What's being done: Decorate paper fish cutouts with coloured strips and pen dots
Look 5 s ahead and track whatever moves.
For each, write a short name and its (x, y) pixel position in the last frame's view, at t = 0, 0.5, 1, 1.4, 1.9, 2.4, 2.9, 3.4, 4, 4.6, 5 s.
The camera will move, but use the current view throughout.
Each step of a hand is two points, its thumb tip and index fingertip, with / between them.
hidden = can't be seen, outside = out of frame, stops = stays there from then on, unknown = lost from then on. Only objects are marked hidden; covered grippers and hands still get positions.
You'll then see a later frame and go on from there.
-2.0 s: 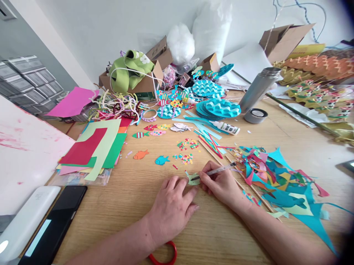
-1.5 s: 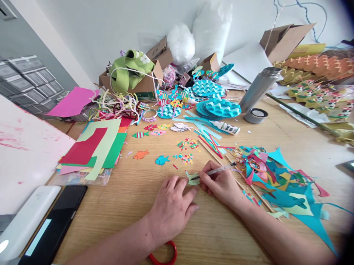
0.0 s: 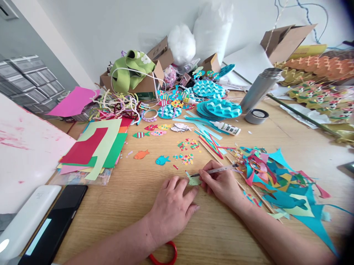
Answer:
right hand: (197, 171)/(204, 175) (204, 171)/(208, 174) (204, 170)/(208, 174) (204, 170)/(208, 174) (204, 169)/(208, 174) (203, 170)/(208, 173) (203, 170)/(208, 174) (203, 170)/(208, 174) (205, 173)/(210, 176) stops

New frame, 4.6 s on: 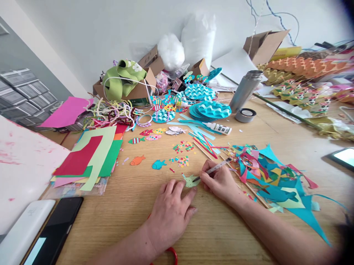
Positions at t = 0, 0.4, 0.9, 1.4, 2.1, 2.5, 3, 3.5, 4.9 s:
light green paper fish: (191, 181) (191, 181) (191, 181) (190, 181) (191, 181) (191, 181) (191, 181) (189, 177) (187, 175)
left hand: (196, 208)/(196, 189) (196, 209)/(197, 189) (196, 210)/(197, 190) (196, 209)/(196, 190) (196, 209)/(197, 189) (196, 209)/(197, 190) (196, 209)/(197, 189) (194, 206)/(194, 186) (192, 204)/(189, 185)

